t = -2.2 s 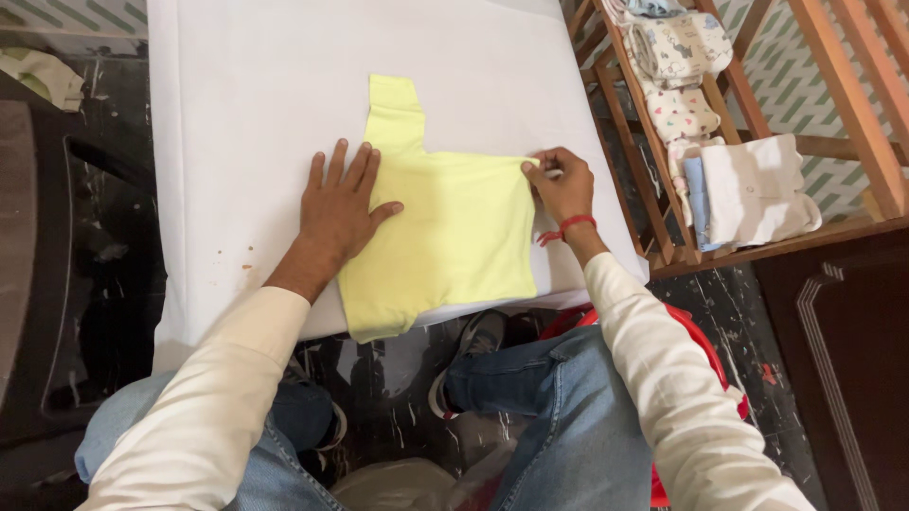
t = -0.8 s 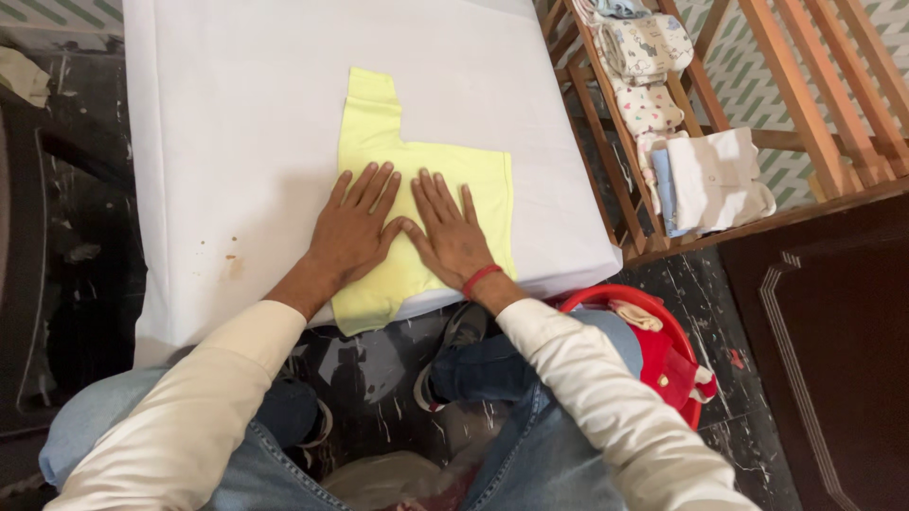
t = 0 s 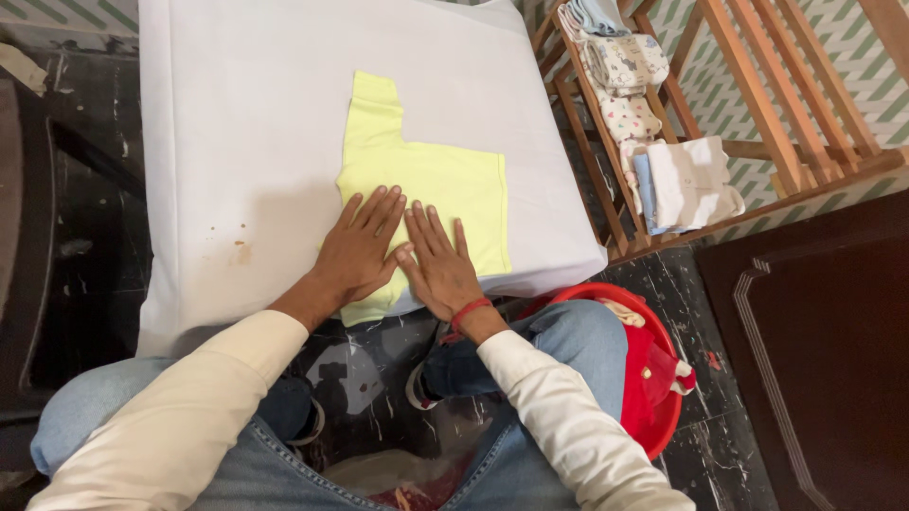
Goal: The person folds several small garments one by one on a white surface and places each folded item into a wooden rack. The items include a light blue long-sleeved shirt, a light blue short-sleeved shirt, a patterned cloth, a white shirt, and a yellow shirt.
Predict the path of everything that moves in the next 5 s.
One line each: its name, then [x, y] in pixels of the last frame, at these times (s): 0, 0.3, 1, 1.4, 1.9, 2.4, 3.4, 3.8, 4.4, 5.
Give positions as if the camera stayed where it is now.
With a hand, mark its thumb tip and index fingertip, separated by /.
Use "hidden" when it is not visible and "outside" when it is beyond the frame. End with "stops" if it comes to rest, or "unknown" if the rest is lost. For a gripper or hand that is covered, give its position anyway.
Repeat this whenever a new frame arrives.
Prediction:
yellow long-sleeved baby shirt: [423, 203] [423, 203] [425, 222] [425, 221] [437, 222] [435, 205] [433, 200] [433, 198] [434, 208] [416, 213]
left hand: [407, 242]/[401, 195] [406, 246]/[398, 197] [370, 314]/[336, 295] [386, 338]/[360, 318] [406, 347]/[405, 348] [383, 201]/[376, 204] [379, 214]/[376, 223] [382, 227]/[356, 205] [357, 261]/[361, 253] [361, 109]/[368, 83]
right hand: [408, 250]/[419, 206] [460, 243]/[486, 211] [503, 290]/[504, 269] [511, 283]/[509, 272] [515, 278]/[517, 266] [510, 245]/[512, 232] [506, 241]/[503, 234] [498, 242]/[501, 233] [495, 269]/[494, 259] [491, 179]/[485, 156]

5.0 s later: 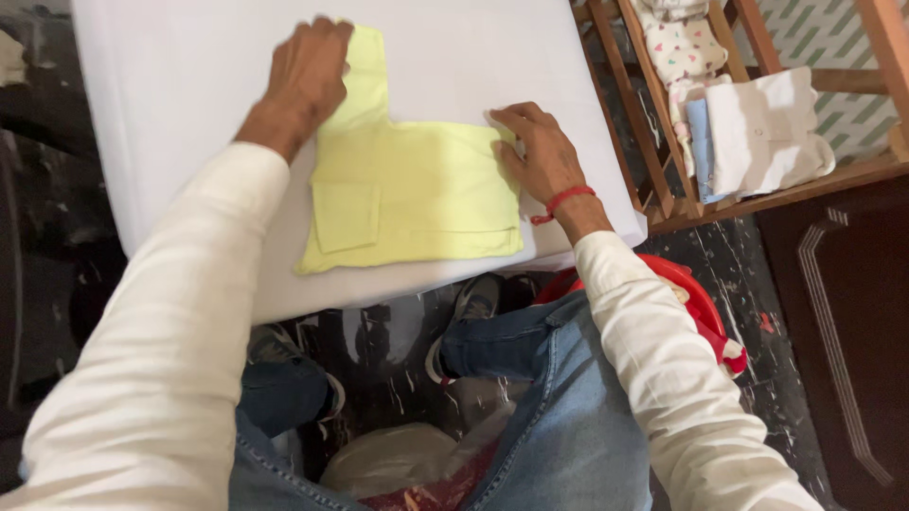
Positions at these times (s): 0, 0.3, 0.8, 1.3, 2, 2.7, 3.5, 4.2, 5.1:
yellow long-sleeved baby shirt: [412, 192] [414, 189] [417, 195] [418, 204] [416, 210] [417, 211] [412, 209] [426, 204] [405, 208]
left hand: [339, 65]/[346, 30] [342, 52]/[342, 40] [340, 102]/[331, 82] [334, 245]/[325, 223] [352, 205]/[341, 187] [352, 216]/[359, 202] [405, 230]/[382, 154] [429, 224]/[414, 164] [482, 245]/[476, 216]
right hand: [501, 146]/[493, 117] [500, 141]/[495, 129] [503, 160]/[504, 147] [511, 171]/[507, 160] [508, 173]/[504, 160] [506, 175]/[501, 164] [422, 230]/[427, 156] [507, 167]/[513, 147] [490, 153]/[502, 141]

